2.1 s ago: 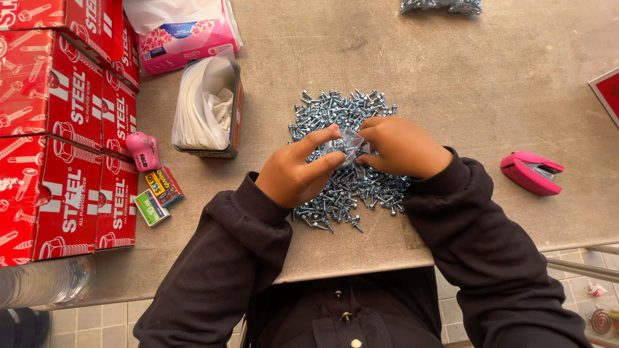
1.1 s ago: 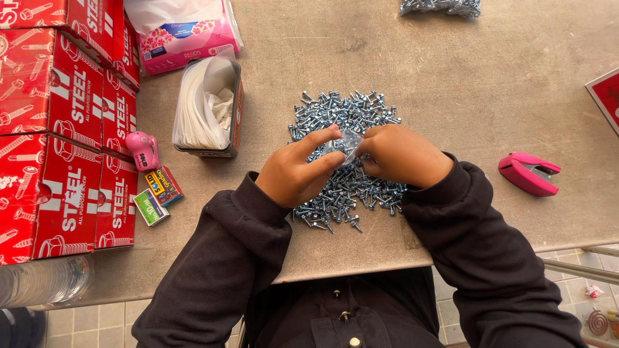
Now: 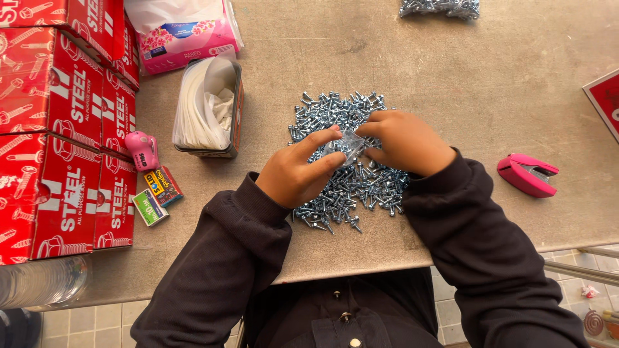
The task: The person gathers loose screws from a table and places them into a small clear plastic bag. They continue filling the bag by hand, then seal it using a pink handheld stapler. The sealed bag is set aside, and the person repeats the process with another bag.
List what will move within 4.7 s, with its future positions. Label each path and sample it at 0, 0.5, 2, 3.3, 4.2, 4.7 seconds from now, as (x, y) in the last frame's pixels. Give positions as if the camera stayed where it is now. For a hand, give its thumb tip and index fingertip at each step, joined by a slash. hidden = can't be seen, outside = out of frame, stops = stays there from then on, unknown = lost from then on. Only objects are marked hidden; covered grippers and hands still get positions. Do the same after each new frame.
small clear plastic bag: (348, 147) (346, 146) (350, 163) (344, 154) (350, 145) (366, 151)
left hand: (336, 160)/(348, 160) (337, 159)/(346, 159) (343, 168)/(340, 161) (344, 155)/(336, 156) (346, 128)/(340, 130) (346, 128)/(342, 131)
right hand: (368, 150)/(359, 136) (378, 141)/(367, 134) (361, 165)/(368, 159) (353, 147)/(342, 132) (358, 124)/(359, 118) (391, 116)/(384, 113)

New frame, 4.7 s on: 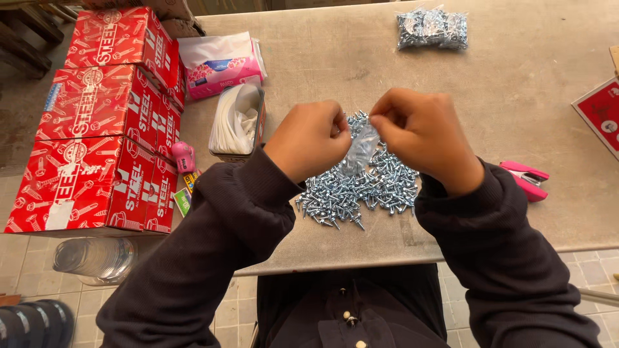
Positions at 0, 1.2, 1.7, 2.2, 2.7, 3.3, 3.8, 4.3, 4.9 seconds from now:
small clear plastic bag: (361, 149) (352, 150) (350, 150) (350, 156) (357, 140) (353, 142) stops
silver screw: hidden hidden hidden hidden hidden (374, 132) (348, 131) hidden hidden
left hand: (344, 131)/(342, 134) (339, 132)/(339, 135) (342, 124)/(343, 141) (343, 126)/(345, 142) (343, 122)/(344, 133) (343, 141)/(342, 140) stops
right hand: (379, 121)/(374, 118) (367, 133)/(359, 127) (362, 140)/(355, 136) (371, 141)/(364, 138) (378, 169)/(370, 139) (383, 135)/(379, 128) (354, 133)/(349, 127) (370, 151)/(363, 145) (370, 137)/(364, 130)

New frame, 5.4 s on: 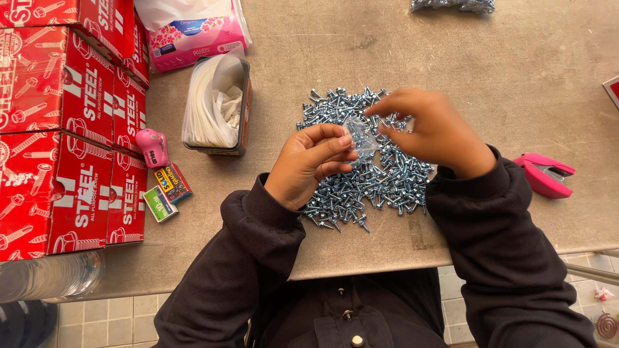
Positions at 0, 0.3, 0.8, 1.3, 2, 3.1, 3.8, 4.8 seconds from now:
silver screw: hidden hidden hidden hidden hidden hidden (376, 144) (382, 120)
right hand: (379, 130)/(369, 114) (378, 145)/(375, 143) (379, 158)/(376, 156) (366, 128)/(367, 129) (379, 138)/(373, 138) (382, 131)/(378, 113) (383, 144)/(377, 134) (386, 127)/(384, 112)

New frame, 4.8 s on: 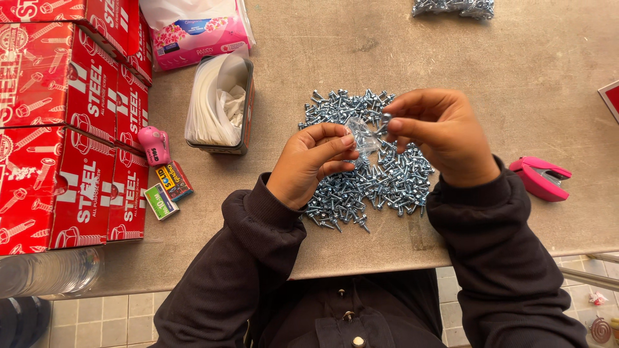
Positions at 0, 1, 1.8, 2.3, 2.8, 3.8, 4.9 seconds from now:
right hand: (389, 127)/(387, 112) (379, 142)/(375, 139) (370, 124)/(372, 117) (371, 132)/(374, 121) (375, 151)/(380, 145) (392, 109)/(387, 105) (385, 133)/(389, 136)

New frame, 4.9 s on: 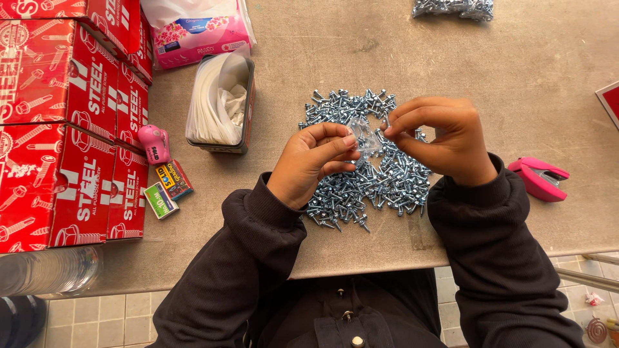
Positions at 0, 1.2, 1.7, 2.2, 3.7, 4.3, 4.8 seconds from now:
silver screw: hidden (388, 135) (379, 122) hidden hidden hidden hidden
right hand: (386, 132)/(391, 135) (396, 138)/(391, 130) (380, 128)/(385, 117) (381, 148)/(376, 141) (388, 140)/(377, 136) (389, 131)/(392, 113) (393, 111)/(392, 102)

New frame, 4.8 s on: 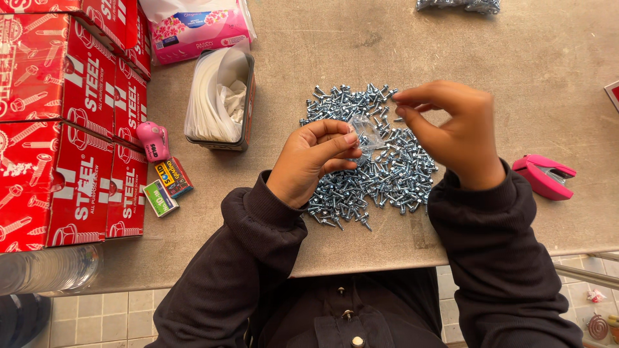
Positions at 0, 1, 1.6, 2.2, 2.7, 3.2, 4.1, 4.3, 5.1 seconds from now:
silver screw: hidden (390, 130) (382, 119) hidden hidden hidden hidden hidden hidden
silver screw: hidden hidden hidden hidden (393, 122) (377, 132) hidden hidden hidden
right hand: (397, 107)/(397, 98) (395, 136)/(391, 124) (385, 125)/(386, 112) (389, 139)/(384, 133) (397, 128)/(398, 114) (382, 135)/(384, 116) (391, 145)/(386, 141) (388, 128)/(389, 118) (385, 144)/(385, 138)

